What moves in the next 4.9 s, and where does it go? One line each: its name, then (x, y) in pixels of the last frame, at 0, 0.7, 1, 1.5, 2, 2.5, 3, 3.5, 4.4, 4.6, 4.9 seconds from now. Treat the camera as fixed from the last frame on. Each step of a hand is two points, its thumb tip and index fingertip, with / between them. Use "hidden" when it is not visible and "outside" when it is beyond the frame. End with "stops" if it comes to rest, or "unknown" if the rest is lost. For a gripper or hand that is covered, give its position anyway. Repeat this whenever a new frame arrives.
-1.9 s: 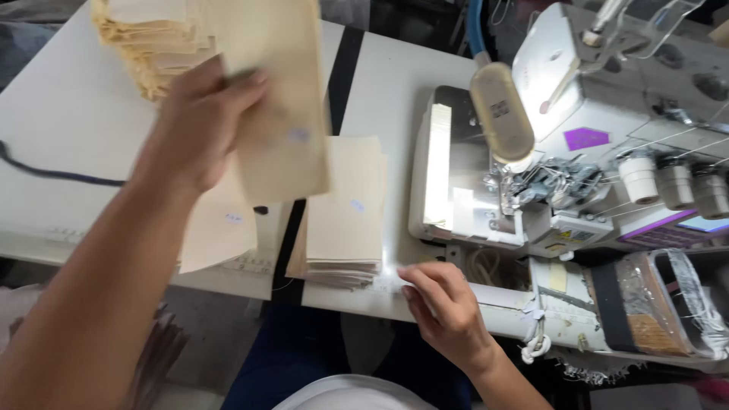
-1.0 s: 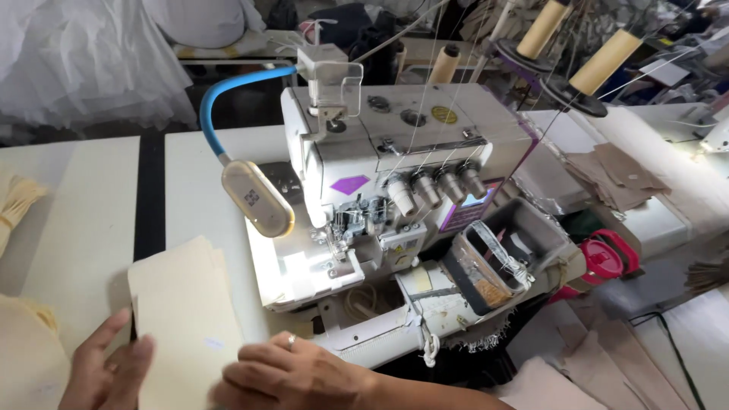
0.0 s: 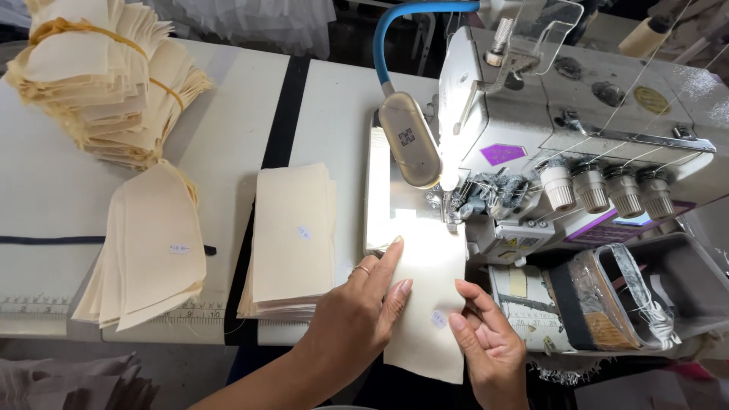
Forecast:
cream fabric piece with sticker: (427, 296) (432, 289) (422, 272) (422, 239) (417, 215) (409, 191) (422, 130) (267, 121) (162, 243) stops
cream fabric piece with sticker: (293, 233) (293, 233) (293, 233) (293, 233) (293, 233) (293, 233) (293, 233) (293, 233) (329, 287) (437, 312) (436, 304)
left hand: (407, 286)/(398, 241) (426, 294)/(429, 262) (422, 293)/(425, 258) (421, 290)/(422, 254) (418, 286)/(420, 253) (430, 268)/(412, 226) (376, 102)/(399, 116) (250, 114)/(250, 106) (315, 282)/(307, 225) (400, 323)/(420, 283) (422, 288)/(416, 240)
right hand: (455, 322)/(458, 284) (443, 333)/(449, 296) (444, 316)/(451, 281) (446, 292)/(455, 262) (445, 281)/(456, 250) (445, 293)/(448, 267) (428, 303)/(421, 290) (381, 305)/(376, 290) (364, 362)/(356, 333) (459, 357)/(483, 308) (459, 333)/(469, 298)

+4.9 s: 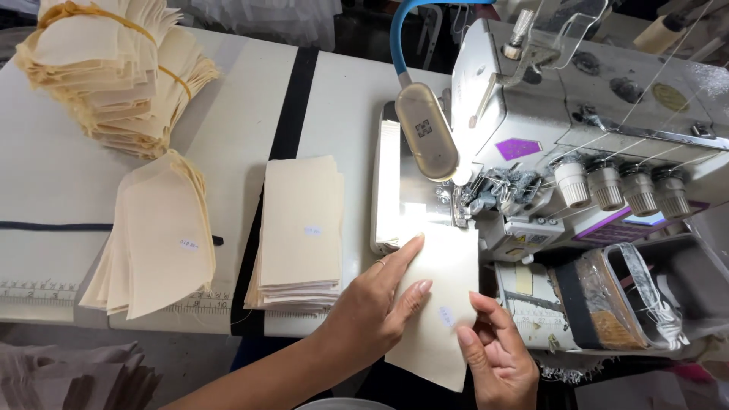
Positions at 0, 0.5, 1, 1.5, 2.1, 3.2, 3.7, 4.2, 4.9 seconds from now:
cream fabric piece with sticker: (439, 302) (435, 291) (436, 277) (432, 253) (426, 223) (419, 147) (373, 76) (166, 231) (166, 231)
left hand: (426, 286)/(421, 238) (422, 283)/(412, 230) (434, 295)/(431, 248) (439, 301)/(434, 255) (434, 298)/(433, 255) (401, 141)/(399, 97) (349, 53)/(336, 25) (146, 213)/(76, 172) (243, 261)/(244, 252)
right hand: (461, 331)/(472, 297) (456, 327)/(462, 292) (454, 317)/(461, 287) (455, 299)/(462, 269) (455, 279)/(467, 251) (431, 294)/(424, 280) (431, 292)/(425, 282) (314, 275)/(305, 258) (314, 268)/(310, 263)

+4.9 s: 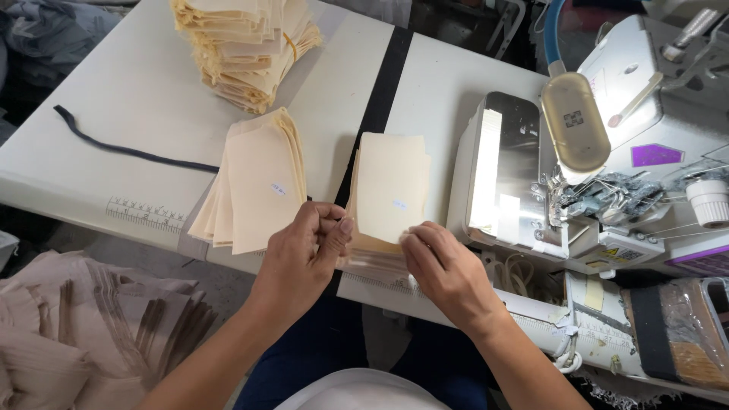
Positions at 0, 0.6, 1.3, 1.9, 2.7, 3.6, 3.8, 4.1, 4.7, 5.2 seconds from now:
cream fabric piece with sticker: (391, 191) (544, 305) (515, 287) (519, 279) (517, 230) (536, 183) (520, 151) (523, 99) (279, 152) (269, 189)
left hand: (352, 224)/(346, 216) (501, 324)/(541, 279) (508, 284)/(506, 230) (529, 289)/(538, 256) (527, 282)/(534, 248) (535, 198)/(519, 199) (509, 112)/(515, 92) (514, 63)/(506, 75) (254, 113)/(245, 127) (360, 203)/(352, 188)
right hand: (405, 243)/(401, 238) (547, 349)/(591, 304) (531, 310)/(544, 271) (531, 316)/(541, 283) (537, 285)/(553, 258) (540, 292)/(552, 267) (521, 293)/(526, 275) (523, 292)/(522, 275) (417, 272)/(416, 249) (418, 260)/(418, 249)

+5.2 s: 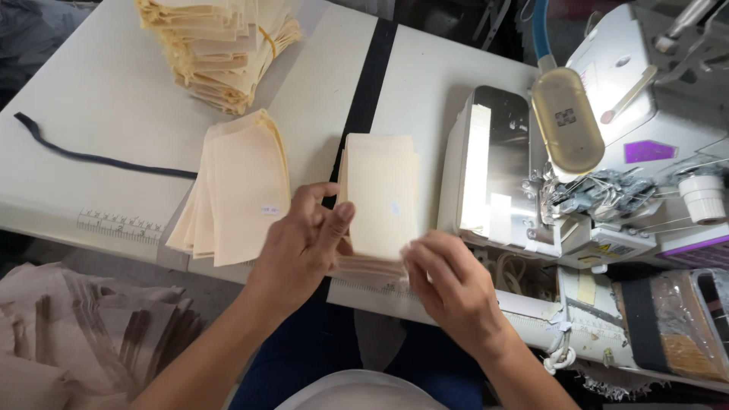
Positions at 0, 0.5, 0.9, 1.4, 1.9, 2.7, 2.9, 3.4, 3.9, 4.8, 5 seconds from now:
cream fabric piece with sticker: (382, 199) (536, 303) (514, 292) (514, 286) (513, 256) (511, 201) (520, 186) (504, 135) (460, 60) (244, 183) (244, 183)
cream fabric piece with sticker: hidden (393, 195) (393, 195) (393, 195) (393, 195) (393, 195) (393, 195) (393, 195) (393, 195) (383, 197) (393, 230)
left hand: (348, 207)/(341, 189) (508, 302)/(531, 260) (494, 280)/(495, 232) (498, 274)/(503, 234) (521, 291)/(525, 252) (524, 277)/(531, 240) (534, 274)/(530, 230) (488, 100)/(487, 99) (438, 23)/(435, 18) (355, 214)/(351, 211) (384, 209)/(359, 194)
right hand: (410, 263)/(409, 252) (539, 339)/(578, 302) (526, 319)/(536, 284) (519, 326)/(533, 289) (524, 304)/(535, 274) (531, 275)/(543, 249) (537, 287)/(544, 260) (508, 300)/(505, 283) (492, 296)/(489, 282) (398, 249)/(395, 247) (403, 293)/(409, 283)

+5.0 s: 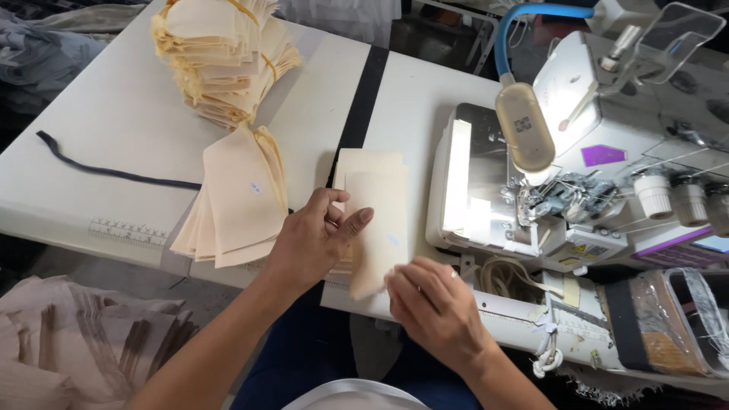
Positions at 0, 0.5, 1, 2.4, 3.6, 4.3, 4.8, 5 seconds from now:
cream fabric piece with sticker: (377, 231) (393, 266) (506, 304) (485, 249) (487, 181) (418, 95) (243, 190) (243, 190)
cream fabric piece with sticker: (367, 163) (367, 163) (367, 163) (367, 163) (367, 163) (367, 163) (367, 163) (356, 194)
left hand: (368, 212)/(347, 201) (383, 241)/(369, 207) (481, 310)/(501, 263) (490, 279)/(497, 248) (485, 187)/(476, 174) (401, 80)/(387, 95) (232, 171)/(196, 134) (305, 208)/(296, 190)
right hand: (386, 288)/(391, 279) (422, 322)/(418, 316) (520, 333)/(542, 293) (500, 302)/(511, 272) (485, 293)/(479, 280) (468, 287)/(462, 277) (374, 244)/(370, 240) (376, 245)/(375, 244)

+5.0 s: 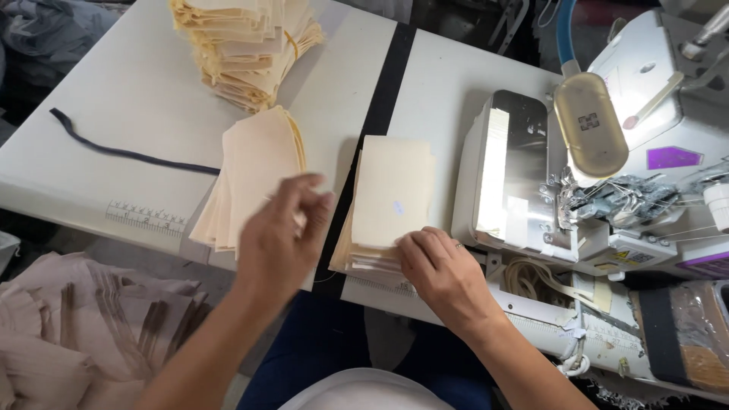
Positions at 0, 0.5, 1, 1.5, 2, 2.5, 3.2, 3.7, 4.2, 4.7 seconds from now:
cream fabric piece with sticker: (391, 194) (482, 264) (531, 310) (523, 295) (525, 283) (523, 246) (520, 199) (526, 142) (516, 59) (276, 181)
left hand: (332, 204)/(322, 184) (470, 283)/(499, 240) (524, 303)/(523, 243) (517, 294)/(515, 234) (522, 283)/(535, 246) (533, 292)/(544, 253) (545, 270)/(546, 228) (525, 114)/(521, 81) (502, 23)/(494, 4) (260, 155)/(207, 101)
right hand: (403, 244)/(403, 243) (520, 342)/(534, 290) (538, 343)/(558, 308) (542, 328)/(556, 292) (536, 325)/(545, 291) (543, 300)/(557, 270) (553, 278)/(567, 249) (524, 294)/(521, 278) (529, 297)/(522, 285) (411, 257)/(410, 245)

